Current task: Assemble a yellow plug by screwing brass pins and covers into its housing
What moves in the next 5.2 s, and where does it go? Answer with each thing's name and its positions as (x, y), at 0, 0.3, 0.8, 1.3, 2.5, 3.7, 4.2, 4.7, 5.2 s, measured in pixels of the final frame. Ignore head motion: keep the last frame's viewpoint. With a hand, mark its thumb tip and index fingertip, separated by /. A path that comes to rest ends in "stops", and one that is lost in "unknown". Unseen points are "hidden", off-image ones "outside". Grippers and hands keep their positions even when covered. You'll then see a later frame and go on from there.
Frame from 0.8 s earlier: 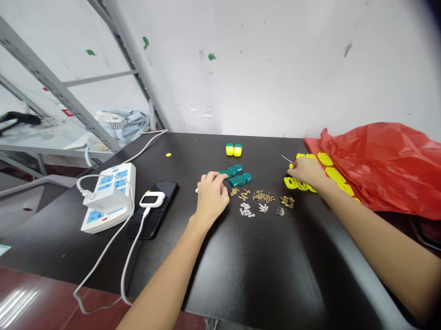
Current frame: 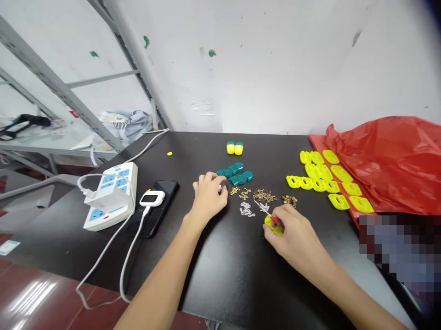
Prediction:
screwdriver with purple and red handle: (274, 219) (274, 223) (278, 222) (286, 219) (282, 218) (285, 205) (291, 200) (289, 196) (311, 187)
yellow plug housing: (273, 226) (273, 237) stops
small translucent cord clamp: hidden hidden hidden (266, 218) hidden hidden hidden (274, 222) (274, 222)
left hand: (223, 187)/(226, 181) (237, 211)/(246, 208) (240, 209)/(242, 214) (266, 216)/(263, 220) (275, 263)/(273, 231) (279, 264)/(275, 231) (276, 263)/(276, 225) (252, 204)/(255, 202) (282, 271)/(283, 245)
right hand: (269, 226)/(277, 231) (267, 228)/(272, 226) (268, 224)/(270, 223) (273, 219)/(268, 222) (277, 223)/(282, 231) (280, 216)/(281, 206) (285, 207)/(286, 199) (287, 203)/(286, 195) (314, 193)/(329, 183)

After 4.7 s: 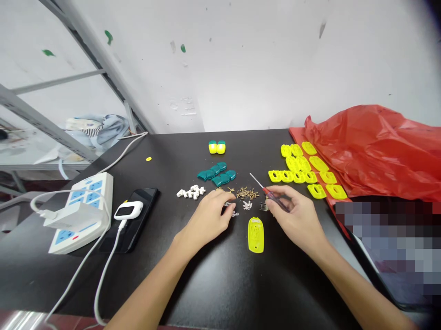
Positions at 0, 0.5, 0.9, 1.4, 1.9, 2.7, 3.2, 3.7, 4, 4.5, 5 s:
screwdriver with purple and red handle: (268, 192) (286, 182) (269, 197) (259, 198) (268, 195) (273, 200) (278, 201) (282, 202) (280, 203) (275, 206) (266, 204)
small brass screw: hidden hidden hidden hidden hidden (242, 200) (253, 208) (258, 217) stops
left hand: (233, 204)/(237, 201) (262, 269)/(263, 242) (262, 268)/(265, 238) (261, 263)/(262, 236) (240, 205)/(237, 203) (240, 203)/(243, 203) (257, 228)/(255, 199) (266, 271)/(261, 218) (266, 269)/(260, 220) (262, 265)/(261, 224) (263, 263)/(263, 225)
right hand: (266, 200)/(266, 192) (287, 188)/(301, 176) (273, 199)/(280, 186) (262, 202)/(259, 194) (272, 197)/(277, 186) (278, 202)/(285, 188) (279, 202)/(297, 188) (284, 199)/(297, 182) (278, 202)/(291, 184) (270, 207)/(282, 188) (269, 212)/(269, 192)

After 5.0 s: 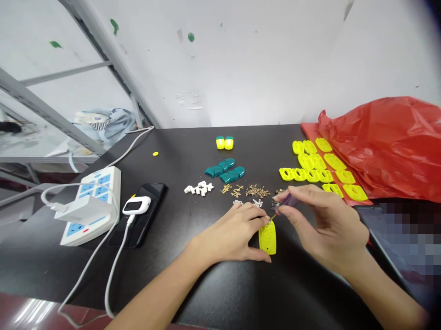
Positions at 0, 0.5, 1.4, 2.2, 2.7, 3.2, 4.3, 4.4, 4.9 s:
right hand: (284, 212)/(288, 192) (287, 207)/(292, 189) (285, 209)/(294, 198) (287, 212)/(292, 202) (286, 211)/(292, 203) (283, 211)/(292, 204) (287, 210)/(293, 199) stops

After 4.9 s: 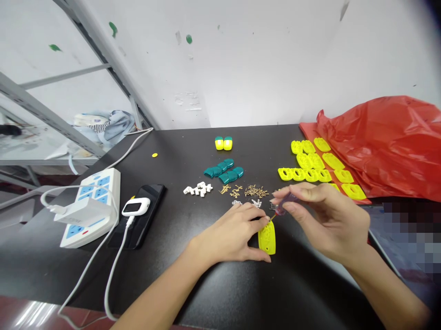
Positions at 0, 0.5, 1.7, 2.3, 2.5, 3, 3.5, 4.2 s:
left hand: (276, 263)/(272, 226) (276, 264)/(273, 225) (276, 268)/(273, 227) (274, 268)/(272, 225) (275, 269)/(273, 226) (291, 260)/(276, 232) (274, 268)/(274, 227) (279, 272)/(275, 228)
right hand: (286, 209)/(289, 197) (284, 212)/(286, 202) (277, 209)/(284, 209) (283, 205)/(283, 198) (279, 210)/(280, 207) (276, 208)/(280, 217) (288, 211)/(287, 198) (285, 213)/(291, 207)

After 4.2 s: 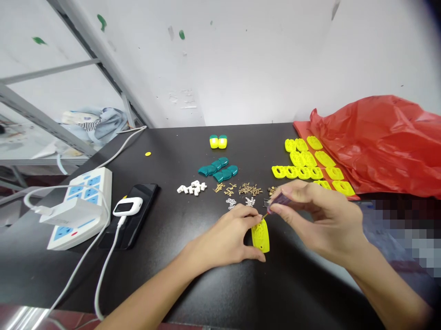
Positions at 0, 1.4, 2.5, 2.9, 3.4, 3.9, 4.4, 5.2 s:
screwdriver with purple and red handle: (274, 204) (284, 191) (265, 191) (265, 190) (268, 188) (268, 187) (270, 185) (271, 192)
left hand: (270, 267)/(267, 225) (274, 262)/(266, 227) (276, 264)/(271, 222) (275, 263)/(268, 220) (280, 264)/(267, 215) (249, 209)/(249, 203) (250, 203)/(249, 196) (248, 200)/(247, 199)
right hand: (276, 210)/(281, 204) (289, 190)/(306, 171) (268, 196)/(273, 185) (269, 194)/(273, 183) (274, 191)/(283, 182) (272, 191)/(280, 181) (277, 189)/(290, 179) (280, 194)/(295, 183)

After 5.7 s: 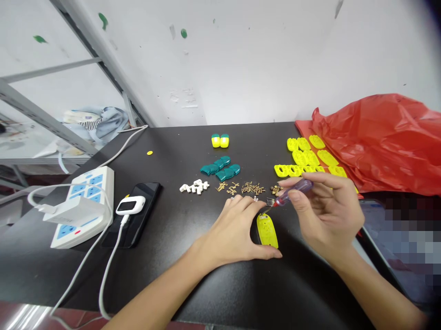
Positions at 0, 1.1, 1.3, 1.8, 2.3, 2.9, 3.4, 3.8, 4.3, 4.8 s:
screwdriver with purple and red handle: (285, 197) (276, 204) (276, 205) (275, 206) (273, 205) (266, 204) stops
left hand: (282, 261)/(268, 207) (279, 262)/(265, 219) (279, 262)/(265, 219) (279, 262)/(267, 219) (282, 263)/(268, 218) (282, 262)/(267, 218) (282, 261)/(266, 221) (279, 262)/(265, 225) (281, 263)/(267, 223) (282, 263)/(269, 221)
right hand: (291, 193)/(304, 177) (281, 206)/(291, 188) (279, 206)/(285, 190) (278, 208)/(280, 193) (274, 209)/(279, 191) (264, 207)/(263, 196) (267, 209)/(266, 200) (269, 213)/(266, 198) (273, 210)/(270, 199) (271, 210)/(272, 203)

